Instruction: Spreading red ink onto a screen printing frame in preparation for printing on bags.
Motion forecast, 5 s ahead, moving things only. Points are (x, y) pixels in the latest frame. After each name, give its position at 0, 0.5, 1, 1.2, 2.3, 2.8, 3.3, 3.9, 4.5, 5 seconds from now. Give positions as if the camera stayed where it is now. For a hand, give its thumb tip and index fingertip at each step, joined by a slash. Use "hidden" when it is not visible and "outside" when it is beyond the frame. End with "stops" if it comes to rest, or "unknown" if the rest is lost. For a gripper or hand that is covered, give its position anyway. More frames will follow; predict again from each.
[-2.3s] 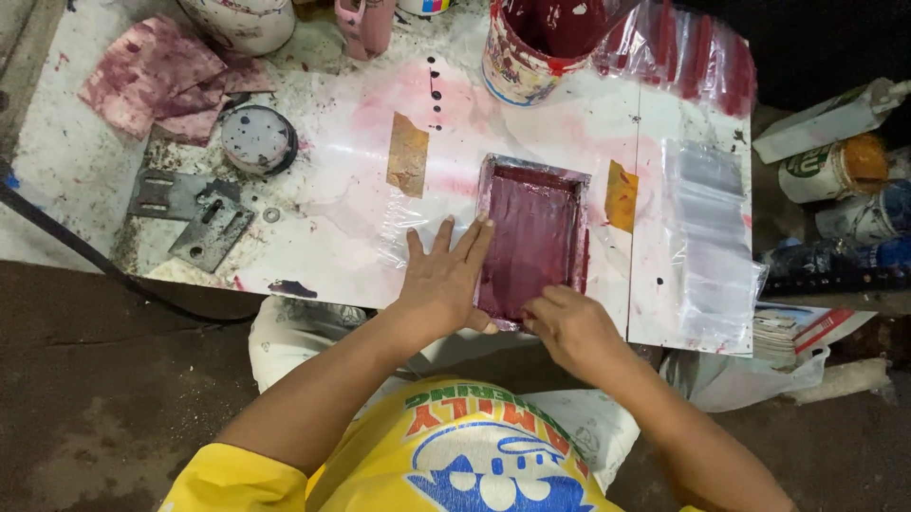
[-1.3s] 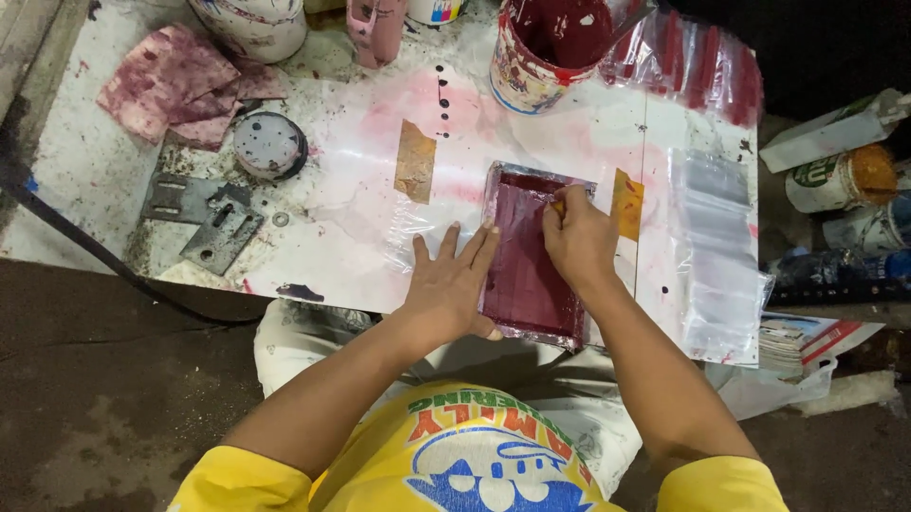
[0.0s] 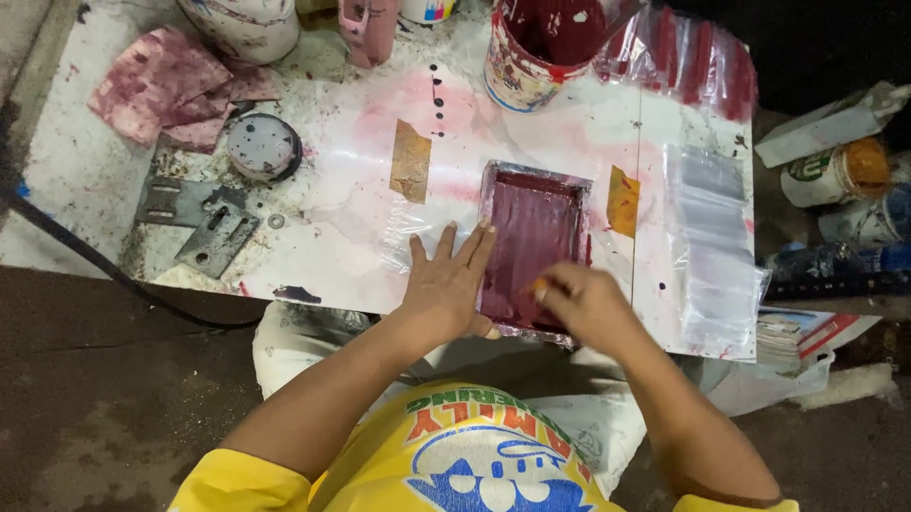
small orange squeegee: (535, 294) (549, 203) (550, 199) (556, 187) (534, 281) (551, 206) (547, 212) (532, 275) (528, 309) (553, 206)
right hand: (537, 297)/(537, 287) (544, 206)/(552, 196) (548, 203)/(553, 191) (562, 185)/(559, 175) (541, 273)/(537, 272) (545, 209)/(549, 195) (549, 212)/(547, 191) (534, 275)/(544, 280) (529, 305)/(532, 306) (563, 190)/(566, 177)

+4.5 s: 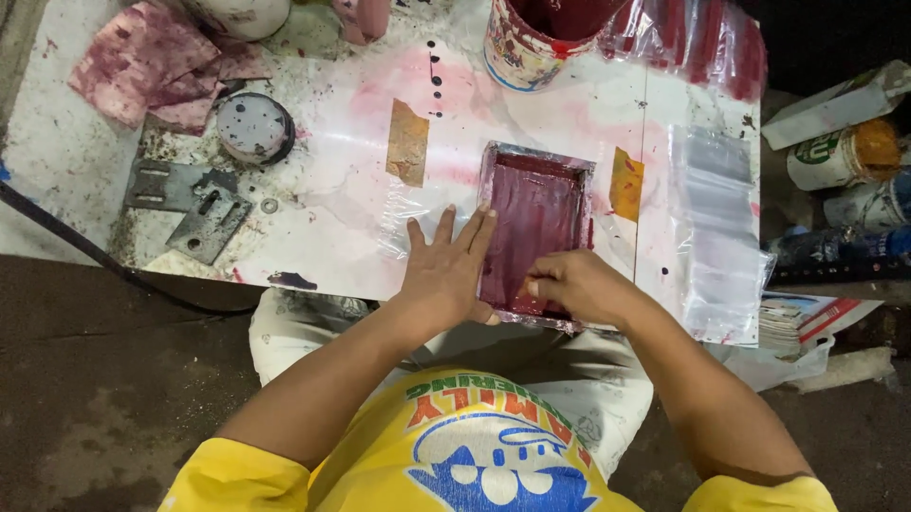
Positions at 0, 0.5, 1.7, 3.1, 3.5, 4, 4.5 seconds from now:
small orange squeegee: (528, 294) (553, 188) (549, 170) (550, 179) (543, 174) (540, 224) (551, 234)
right hand: (528, 290)/(532, 291) (564, 172)/(568, 158) (555, 172)/(554, 160) (549, 186)/(548, 172) (549, 177)/(546, 172) (543, 226)/(547, 233) (560, 231)/(561, 226)

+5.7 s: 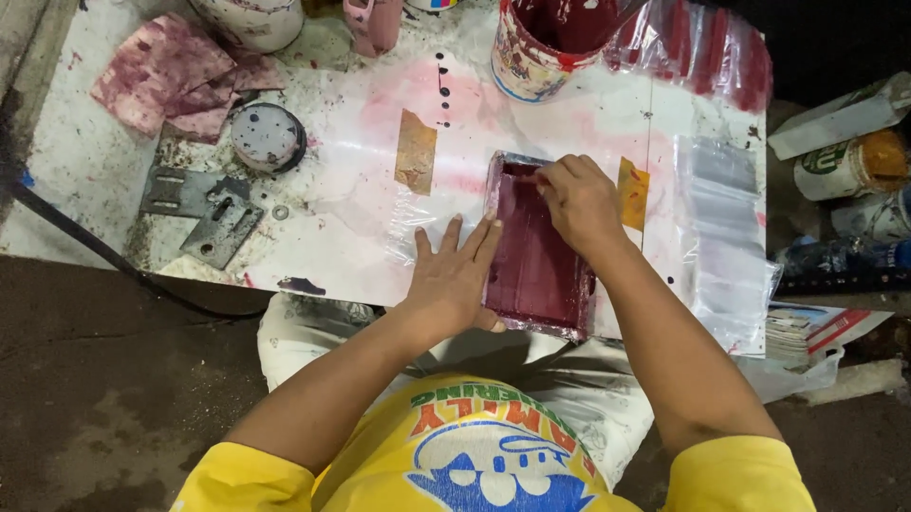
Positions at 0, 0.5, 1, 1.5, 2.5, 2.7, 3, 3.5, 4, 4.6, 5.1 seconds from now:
small orange squeegee: (530, 179) (529, 311) (562, 196) (563, 199) (539, 314) (549, 305) (559, 303) stops
left hand: (496, 328)/(497, 226) (497, 329)/(498, 226) (497, 330)/(496, 228) (497, 331)/(496, 227) (497, 322)/(493, 226) (508, 316)/(495, 226) (518, 290)/(494, 218) (459, 259)/(450, 207) (463, 246)/(457, 217) (515, 244)/(481, 256) (501, 258)/(476, 259)
right hand: (543, 184)/(539, 176) (529, 315)/(543, 325) (575, 195)/(582, 192) (561, 206)/(570, 188) (532, 319)/(533, 318) (531, 327)/(537, 302) (620, 286)/(620, 272) (630, 273)/(629, 260) (630, 278)/(631, 270) (628, 277)/(619, 269) (626, 276)/(619, 269)

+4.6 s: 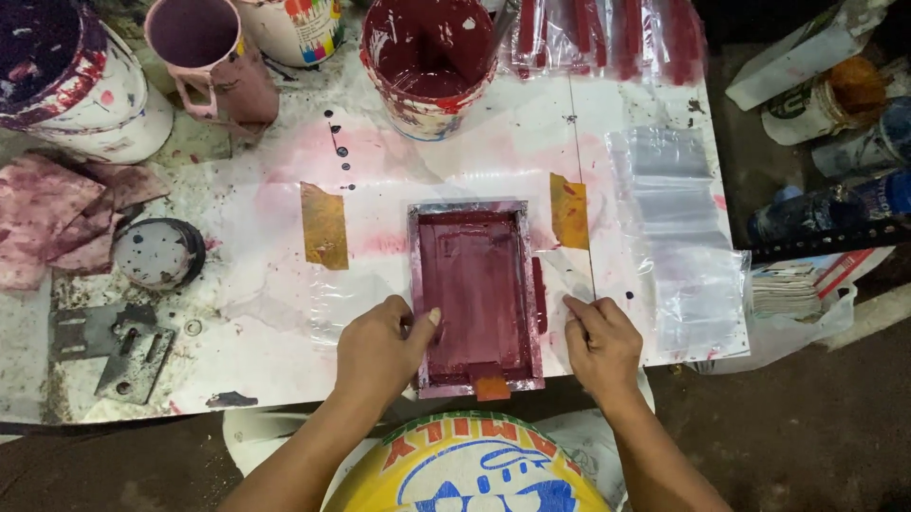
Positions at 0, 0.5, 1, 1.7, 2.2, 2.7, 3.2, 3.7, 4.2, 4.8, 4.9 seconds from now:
small ink-stained screen printing frame: (475, 299) (475, 297) (474, 296) (475, 297) (361, 282) (384, 302) (404, 310) (407, 313) (371, 317) stops
clear plastic bag strip with red stripes: (544, 294) (544, 294) (544, 294) (544, 294) (544, 294) (544, 294) (544, 294) (544, 294) (494, 288) stops
left hand: (438, 314)/(410, 328) (433, 325)/(410, 328) (432, 323)/(410, 326) (424, 319)/(406, 320) (311, 328)/(300, 335) (335, 334)/(320, 343) (350, 334)/(337, 341) (350, 330)/(341, 342) (320, 344)/(303, 355) stops
right hand: (575, 312)/(565, 304) (572, 312)/(564, 305) (567, 309)/(563, 308) (566, 309)/(562, 307) (570, 309)/(567, 308) (582, 311)/(579, 303) (491, 399)/(492, 376) (473, 409)/(479, 381) (564, 330)/(571, 307) (566, 320)/(564, 295) (559, 321)/(557, 296)

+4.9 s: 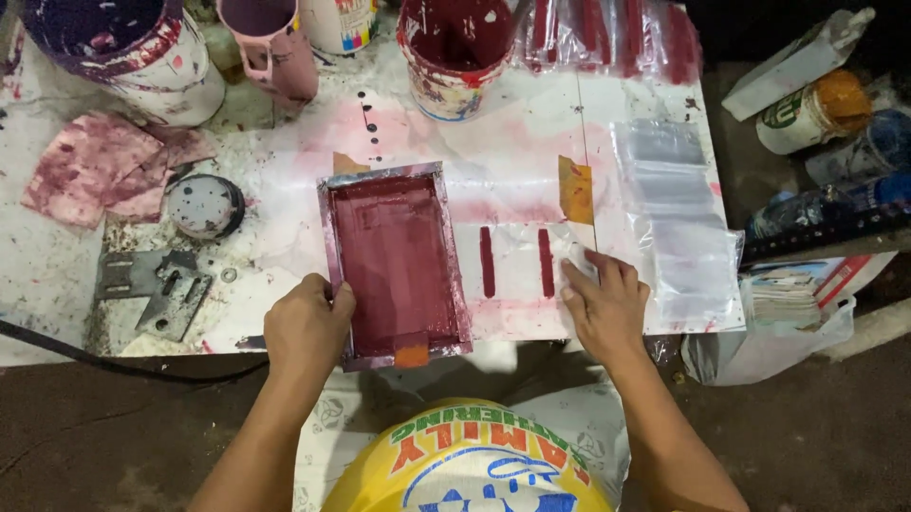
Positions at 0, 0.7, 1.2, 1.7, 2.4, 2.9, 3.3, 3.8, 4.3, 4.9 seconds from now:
small ink-stained screen printing frame: (394, 266) (395, 267) (394, 267) (399, 266) (406, 268) (415, 271) (423, 268) (430, 263) (392, 250) (373, 246)
clear plastic bag strip with red stripes: (504, 262) (510, 263) (523, 264) (528, 263) stops
left hand: (341, 294)/(328, 305) (343, 295)/(329, 304) (344, 296)/(330, 305) (348, 295)/(334, 305) (354, 292)/(341, 303) (362, 295)/(350, 304) (370, 292)/(357, 301) (380, 286)/(365, 297) (340, 281)/(321, 294) (314, 282)/(300, 295)
right hand: (565, 289)/(563, 269) (569, 318)/(572, 291) (580, 311)/(590, 289) (582, 310)/(595, 284) (586, 304)/(601, 290) (585, 305)/(601, 291) (589, 307)/(603, 292) (530, 338)/(532, 316) (484, 343)/(481, 314) (441, 290)/(444, 234)

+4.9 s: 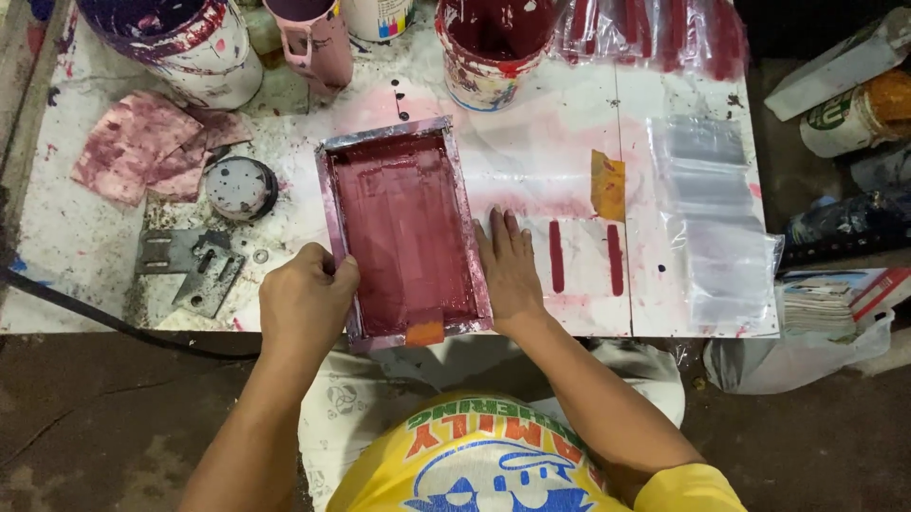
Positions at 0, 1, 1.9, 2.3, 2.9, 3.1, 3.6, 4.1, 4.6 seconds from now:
small ink-stained screen printing frame: (404, 233) (419, 235) (434, 231) (440, 236) (460, 244) (463, 245) (490, 250) stops
left hand: (346, 266)/(331, 278) (361, 265)/(346, 279) (378, 261)/(362, 272) (385, 261)/(368, 272) (408, 267)/(392, 276) (411, 268)/(395, 275) (439, 268)/(426, 275) (448, 269)/(434, 277) (449, 270)/(433, 279)
right hand: (467, 281)/(474, 225) (494, 248)/(489, 223) (468, 339)/(482, 290) (600, 297)/(619, 263) (609, 306)/(632, 273) (606, 307)/(630, 275) (549, 354)/(557, 321) (550, 344)/(558, 320) (552, 340)/(558, 318)

